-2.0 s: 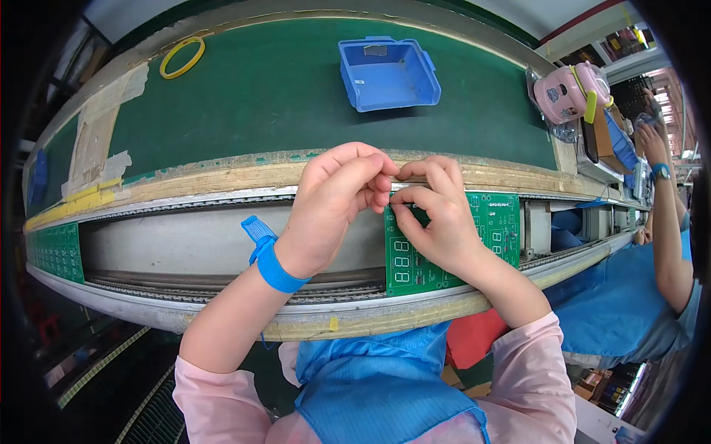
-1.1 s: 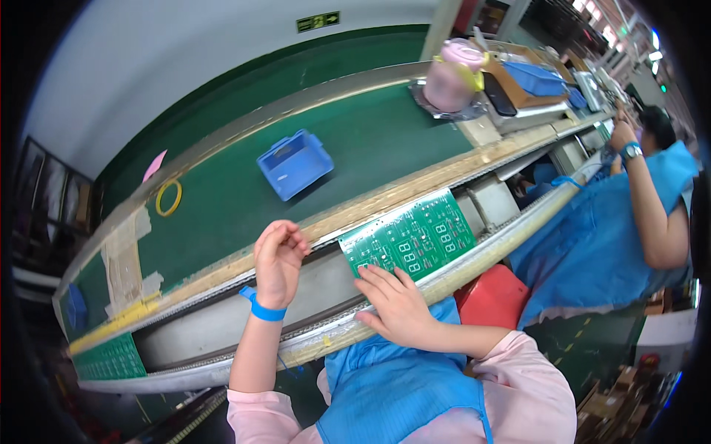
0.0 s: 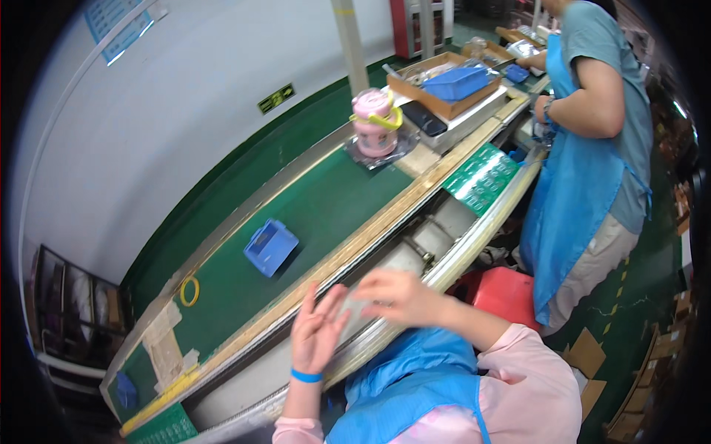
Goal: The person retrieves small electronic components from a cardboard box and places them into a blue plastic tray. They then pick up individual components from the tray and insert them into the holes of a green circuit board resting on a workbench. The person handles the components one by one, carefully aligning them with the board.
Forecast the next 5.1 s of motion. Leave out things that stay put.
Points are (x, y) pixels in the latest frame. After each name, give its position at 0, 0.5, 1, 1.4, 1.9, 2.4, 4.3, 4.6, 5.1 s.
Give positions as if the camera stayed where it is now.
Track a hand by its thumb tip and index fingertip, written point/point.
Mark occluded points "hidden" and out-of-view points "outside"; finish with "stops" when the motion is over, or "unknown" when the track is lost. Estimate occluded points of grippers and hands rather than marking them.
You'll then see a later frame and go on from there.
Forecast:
green circuit board: (172, 427) (172, 427) (180, 420) (312, 331) (322, 323) (323, 323) (326, 326) (323, 324) (331, 322)
small clear LED component: hidden hidden hidden (378, 307) (367, 320) (361, 334) hidden hidden hidden
left hand: (322, 319)/(316, 281) (270, 399)/(270, 357) (203, 397)/(198, 414) (383, 345)/(366, 324) (387, 342)/(373, 323) (388, 342)/(374, 321) (388, 341)/(376, 321) (385, 343)/(374, 323) (386, 349)/(370, 322)
right hand: (367, 315)/(355, 297) (302, 392)/(293, 390) (349, 348)/(342, 350) (381, 303)/(372, 300) (372, 317)/(361, 311) (364, 339)/(371, 330) (353, 284)/(343, 279) (354, 283)/(348, 274) outside

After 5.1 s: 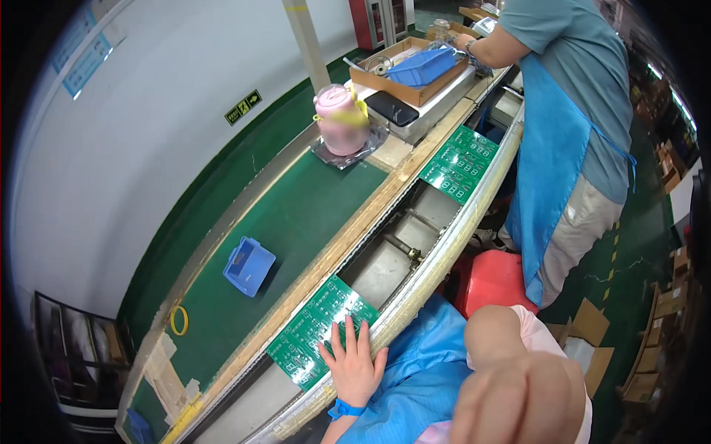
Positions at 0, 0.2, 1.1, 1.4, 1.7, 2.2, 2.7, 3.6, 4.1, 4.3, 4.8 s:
green circuit board: (322, 332) (314, 332) hidden hidden hidden hidden hidden (328, 310) stops
open, nearly empty cardboard box: hidden hidden (521, 416) (521, 416) (521, 416) (521, 416) (521, 416) (516, 418) (530, 426) (549, 432) (562, 409)
left hand: (383, 351)/(362, 325) (373, 352)/(352, 327) (358, 323)/(326, 274) (338, 315)/(311, 272) (339, 308)/(326, 277) (349, 314)/(319, 284) (356, 321)/(320, 300) (348, 335)/(315, 328) (521, 341)/(531, 325) (542, 412)/(576, 386) (537, 405)/(570, 390)
right hand: outside outside (497, 368)/(509, 350) unknown

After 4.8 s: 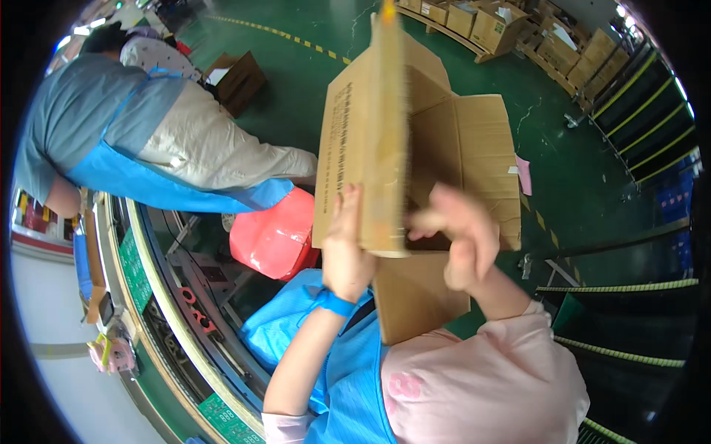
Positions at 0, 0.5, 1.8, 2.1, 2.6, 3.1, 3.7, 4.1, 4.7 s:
open, nearly empty cardboard box: (411, 178) (424, 168) (480, 213) (465, 191) stops
small clear bag of components: hidden hidden (484, 183) (447, 170) hidden hidden hidden (207, 361) (164, 395)
large clear zip bag of components: (408, 152) (408, 152) (408, 152) (408, 152) (408, 152) (409, 162) (319, 135) (201, 432) outside
left hand: (372, 232)/(357, 183) (381, 232)/(378, 188) (323, 271)/(310, 244) (253, 337)/(239, 325) (276, 383)/(282, 381) (274, 383)/(275, 385) (301, 416)/(296, 413) outside/(231, 417) outside
right hand: (445, 238)/(435, 192) (420, 139)/(436, 108) (477, 162)/(483, 167) (445, 154)/(448, 155) (403, 162)/(402, 163) (390, 172)/(393, 165) (329, 165)/(330, 163) (193, 384)/(177, 378) (178, 420)/(180, 420)

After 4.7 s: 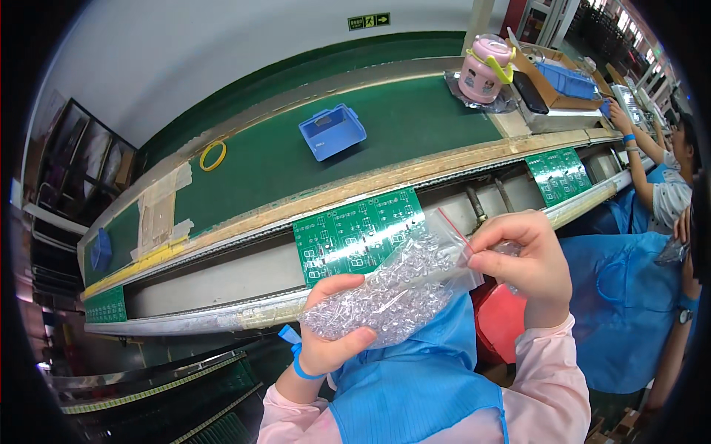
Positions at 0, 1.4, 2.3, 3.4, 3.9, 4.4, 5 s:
small clear bag of components: (508, 258) (427, 129) (417, 118) (427, 115) (495, 138) hidden hidden
large clear zip bag of components: (389, 291) (409, 119) (402, 107) (385, 107) (467, 123) hidden hidden
left hand: (368, 337)/(354, 277) (322, 266)/(319, 245) (405, 124)/(392, 118) (350, 85)/(363, 69) (454, 215)/(492, 191) (423, 261)/(444, 209) (415, 246)/(434, 185)
right hand: (474, 261)/(470, 259) (429, 133)/(424, 105) (408, 131)/(413, 117) (436, 110)/(429, 108) (482, 242)/(472, 214) (476, 413)/(471, 406) outside/(483, 441)

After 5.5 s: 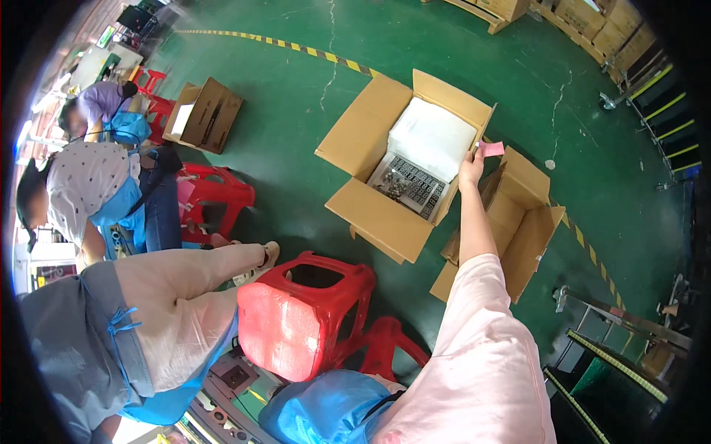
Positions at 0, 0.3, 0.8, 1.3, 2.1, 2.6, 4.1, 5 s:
pink paper label: (491, 149) (491, 147) (489, 150) (487, 157) (491, 154) (463, 160) hidden hidden
left hand: outside outside outside outside outside/(225, 443) outside outside outside
right hand: (467, 150)/(479, 143) (463, 153)/(475, 150) (464, 152)/(473, 156) (464, 155)/(480, 145) (464, 157)/(486, 160) (449, 169)/(455, 164) (225, 437)/(226, 435) (226, 437)/(223, 433)

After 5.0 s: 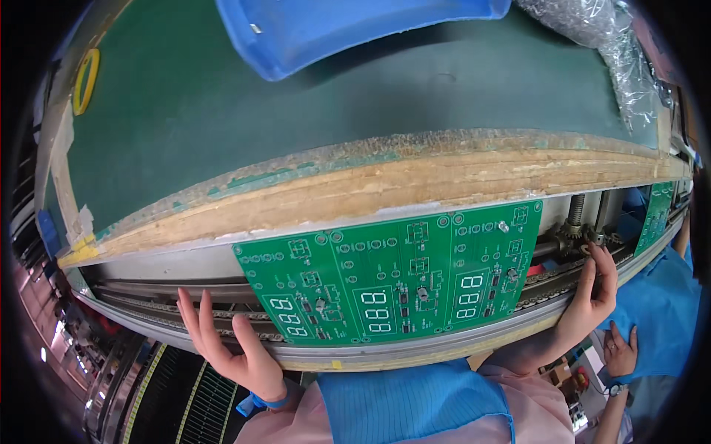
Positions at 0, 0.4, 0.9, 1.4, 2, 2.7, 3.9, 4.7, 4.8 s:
small clear bag of components: (628, 72) (628, 72) (628, 72) (628, 72) (563, 20) (427, 78) (388, 89) (456, 99) (449, 95)
blue plastic tray: (355, 22) (355, 22) (355, 22) (355, 22) outside outside stops
left hand: (234, 317)/(204, 291) (226, 317)/(205, 294) (217, 315)/(205, 292) (226, 315)/(209, 293) (351, 60)/(362, 17) (397, 81)/(391, 64) (393, 110)/(397, 113) (434, 110)/(422, 91) (433, 89)/(417, 66)
right hand: (588, 258)/(594, 244) (585, 258)/(592, 247) (582, 256)/(588, 246) (586, 261)/(590, 252) (574, 20)/(587, 1) (467, 96)/(474, 63) (427, 137)/(414, 90) (487, 74)/(492, 63) (494, 73)/(501, 62)

